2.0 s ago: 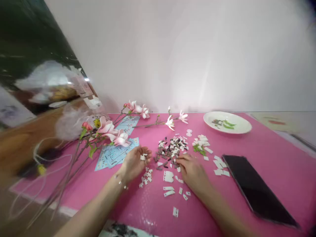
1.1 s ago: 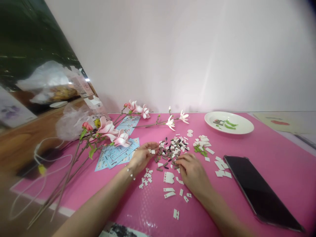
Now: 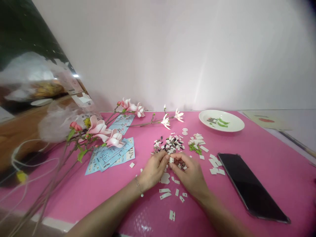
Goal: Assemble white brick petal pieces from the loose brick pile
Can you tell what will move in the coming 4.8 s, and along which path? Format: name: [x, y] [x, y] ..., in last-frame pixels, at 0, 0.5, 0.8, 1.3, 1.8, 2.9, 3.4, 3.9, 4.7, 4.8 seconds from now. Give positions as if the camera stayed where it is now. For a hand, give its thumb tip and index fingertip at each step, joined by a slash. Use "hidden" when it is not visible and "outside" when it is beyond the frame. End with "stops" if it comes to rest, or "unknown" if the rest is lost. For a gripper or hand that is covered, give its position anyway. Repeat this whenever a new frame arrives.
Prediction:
left hand: [170, 155]/[167, 163] [168, 156]/[163, 166] [161, 153]/[161, 162] [158, 150]/[161, 150] [137, 167]/[140, 170] [144, 165]/[146, 166] [164, 167]/[164, 166] stops
right hand: [172, 162]/[171, 159] [171, 163]/[173, 167] [174, 161]/[172, 164] [177, 160]/[174, 161] [176, 160]/[174, 164] [190, 147]/[185, 150] [189, 147]/[185, 151] [182, 165]/[179, 168] [181, 179]/[181, 183] [176, 175]/[177, 179]

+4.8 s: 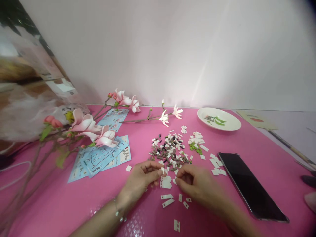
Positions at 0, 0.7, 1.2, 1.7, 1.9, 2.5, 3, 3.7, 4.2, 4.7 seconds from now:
white petal base plate: [162, 170] [165, 171] [165, 173] [166, 176] [166, 178] [166, 178] [166, 178] [167, 178] [167, 179] [166, 176]
small white connector plate: [176, 172] [175, 171] [170, 175] [168, 177] [168, 178] hidden hidden hidden hidden hidden
left hand: [166, 172]/[164, 169] [167, 174]/[163, 169] [169, 176]/[167, 171] [172, 182]/[170, 177] [171, 181]/[169, 179] [169, 180]/[169, 181] [168, 179]/[169, 182] [168, 180]/[170, 180] [168, 180]/[170, 181] [166, 176]/[167, 177]
right hand: [179, 179]/[180, 183] [177, 169]/[173, 169] [171, 175]/[170, 174] [170, 176]/[171, 180] [170, 177]/[171, 181] [170, 177]/[171, 183] [169, 177]/[170, 183] [172, 178]/[172, 183] stops

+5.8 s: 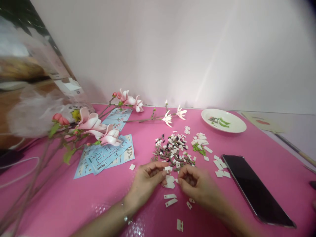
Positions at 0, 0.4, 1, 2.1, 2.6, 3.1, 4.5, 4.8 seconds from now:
white petal base plate: [167, 169] [169, 172] [170, 173] [171, 178] [173, 177] [171, 178] [180, 189] [180, 191]
left hand: [171, 172]/[169, 166] [174, 176]/[172, 171] [174, 176]/[171, 171] [175, 181]/[175, 179] [177, 180]/[173, 180] [176, 178]/[170, 184] [156, 160]/[156, 167] [176, 196]/[178, 195]
right hand: [179, 180]/[180, 183] [176, 173]/[175, 171] [174, 177]/[176, 178] [173, 179]/[175, 181] [175, 176]/[178, 184] [174, 178]/[174, 183] [186, 191]/[185, 191] [187, 194]/[182, 190]

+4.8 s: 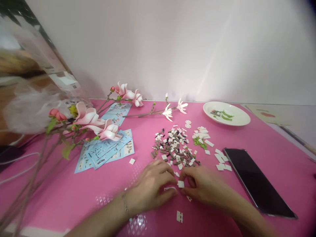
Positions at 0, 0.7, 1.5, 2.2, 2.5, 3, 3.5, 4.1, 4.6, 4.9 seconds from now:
white petal base plate: hidden hidden hidden hidden [146, 176] [159, 153] [156, 152] [149, 146] [153, 147] [156, 150]
left hand: [176, 189]/[178, 188] [160, 165]/[161, 170] [138, 159]/[139, 166] [135, 188]/[137, 194] [145, 174]/[145, 177] [163, 154]/[159, 149] [159, 154]/[156, 151] [149, 147]/[148, 144] [154, 148]/[155, 145] [157, 151]/[157, 149]
right hand: [187, 187]/[183, 183] [188, 180]/[184, 181] [182, 165]/[179, 170] [185, 164]/[183, 170] [187, 163]/[182, 166] [190, 157]/[185, 157] [188, 156]/[183, 155] [187, 141]/[181, 142] [168, 139]/[173, 139] [167, 140]/[170, 138]

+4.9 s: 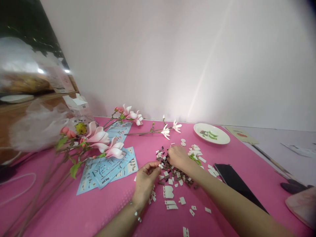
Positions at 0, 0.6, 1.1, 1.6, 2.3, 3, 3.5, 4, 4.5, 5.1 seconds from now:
white petal base plate: [161, 166] [165, 169] [171, 175] [173, 178] [174, 180] [174, 182] stops
small white connector plate: hidden [170, 167] [181, 175] [177, 180] [176, 182] [176, 183] [176, 184] [176, 184] hidden hidden
left hand: [163, 167]/[161, 165] [166, 169]/[163, 170] [174, 178]/[169, 175] [175, 179]/[171, 178] [175, 179]/[171, 179] [178, 185]/[174, 181] [177, 184]/[175, 185] [176, 185]/[176, 187] [173, 187]/[176, 189] [175, 185]/[178, 184]
right hand: [166, 157]/[169, 155] [172, 166]/[169, 168] [181, 175]/[180, 181] [179, 178]/[178, 183] [178, 181]/[176, 185] [179, 183]/[177, 187] [179, 184]/[177, 188] [180, 181]/[177, 185] [178, 183]/[176, 187] [179, 183]/[179, 190]

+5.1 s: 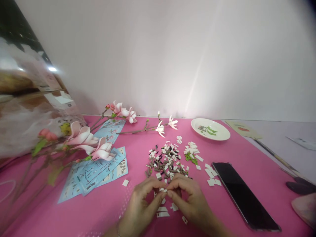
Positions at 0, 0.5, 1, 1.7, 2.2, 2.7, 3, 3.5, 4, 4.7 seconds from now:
white petal base plate: [163, 190] [163, 187] [156, 176] [157, 179] [162, 183] [167, 190] [168, 193] [168, 195] stops
small white curved tile: hidden hidden hidden hidden [171, 175] [171, 191] [170, 194] hidden hidden hidden
left hand: [165, 191]/[168, 189] [164, 187]/[166, 185] [158, 176]/[157, 176] [161, 180]/[159, 178] [166, 187]/[163, 180] [171, 194]/[169, 190] [171, 196]/[171, 193] [171, 198]/[172, 196] [169, 195]/[170, 197] [169, 198]/[171, 198]
right hand: [169, 189]/[169, 196] [169, 186]/[168, 192] [174, 153]/[172, 155] [167, 150]/[168, 152] [174, 176]/[171, 173] [173, 191]/[173, 192] [171, 192]/[172, 195] [170, 193]/[171, 197] [170, 195]/[173, 202] [171, 193]/[172, 199]

